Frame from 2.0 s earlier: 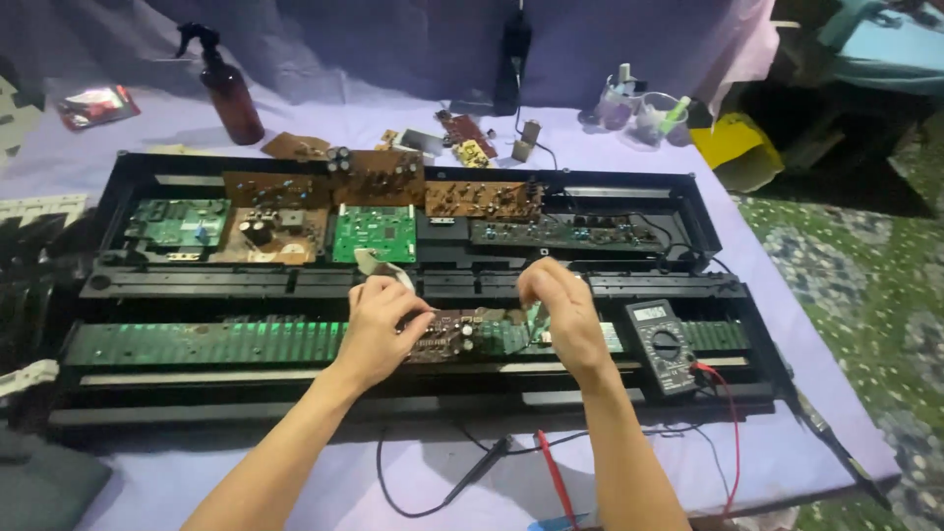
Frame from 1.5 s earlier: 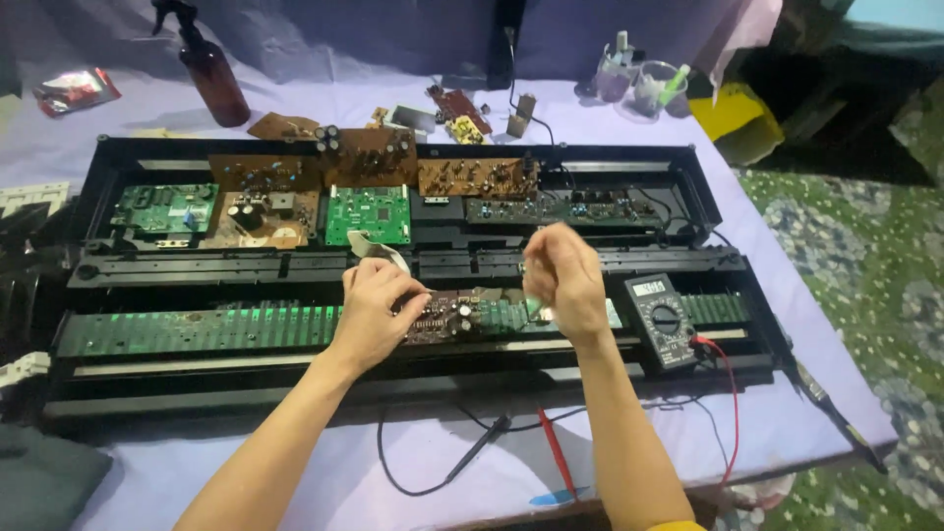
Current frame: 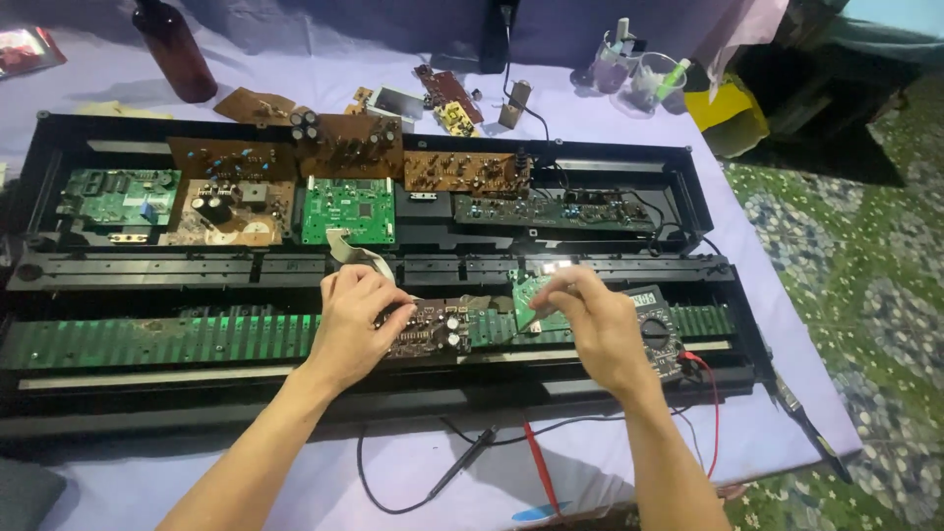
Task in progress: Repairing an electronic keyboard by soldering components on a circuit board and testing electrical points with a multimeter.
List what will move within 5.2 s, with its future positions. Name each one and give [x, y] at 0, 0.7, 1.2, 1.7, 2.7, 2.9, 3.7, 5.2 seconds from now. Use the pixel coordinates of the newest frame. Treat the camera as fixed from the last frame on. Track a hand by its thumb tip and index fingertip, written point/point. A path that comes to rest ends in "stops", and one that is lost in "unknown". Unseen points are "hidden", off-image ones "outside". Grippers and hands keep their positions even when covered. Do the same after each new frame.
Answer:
metal tweezers: [531, 320] [579, 326] [586, 328] [590, 324] [591, 316] [595, 318] hidden [601, 319]
right hand: [550, 296]/[536, 294] [628, 301]/[616, 298] [629, 301]/[619, 295] [619, 295]/[606, 291] [601, 285]/[595, 285] [612, 287]/[607, 295] [608, 257]/[588, 296] [694, 268]/[656, 288]

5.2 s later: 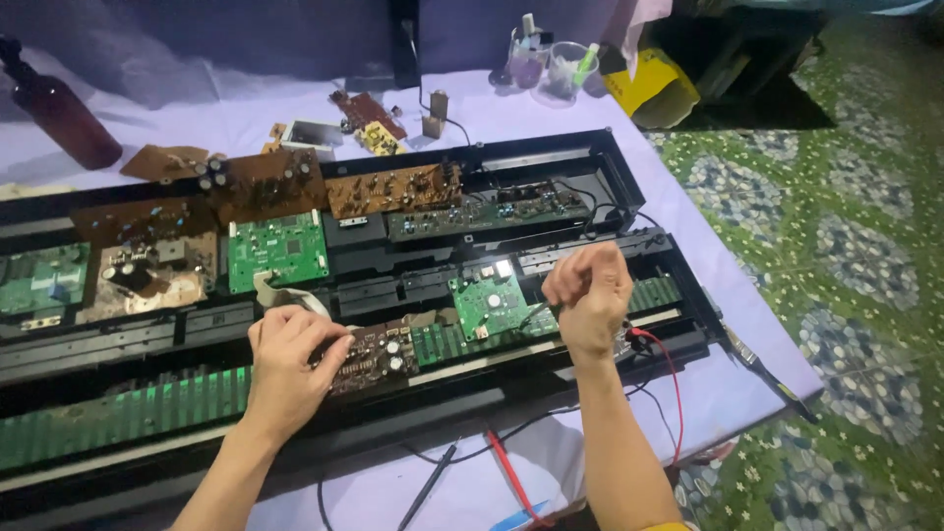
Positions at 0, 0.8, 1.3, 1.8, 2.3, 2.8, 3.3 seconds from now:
right hand: [607, 249]/[578, 275] [593, 255]/[562, 284] [558, 260]/[541, 298] [526, 268]/[530, 314] [531, 271]/[508, 276] [530, 288]/[523, 275] [541, 288]/[538, 288]

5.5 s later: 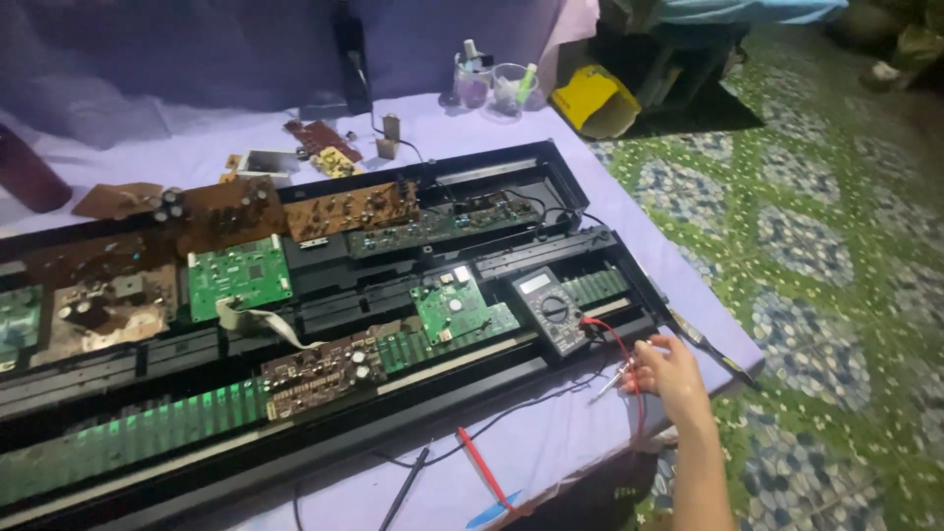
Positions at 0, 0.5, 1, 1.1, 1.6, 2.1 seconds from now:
metal tweezers: [612, 383] [585, 383] [585, 383] [585, 383] [585, 383] hidden
red multimeter probe: [482, 468] [482, 468] [479, 471] [478, 477] [511, 451] [532, 359]
black multimeter probe: [407, 485] [407, 485] [409, 483] [413, 482] [403, 519] hidden
right hand: [639, 344]/[646, 343] [661, 357]/[667, 346] [487, 472]/[468, 472] [462, 511]/[472, 477] [496, 453]/[490, 444] [509, 353]/[493, 361]

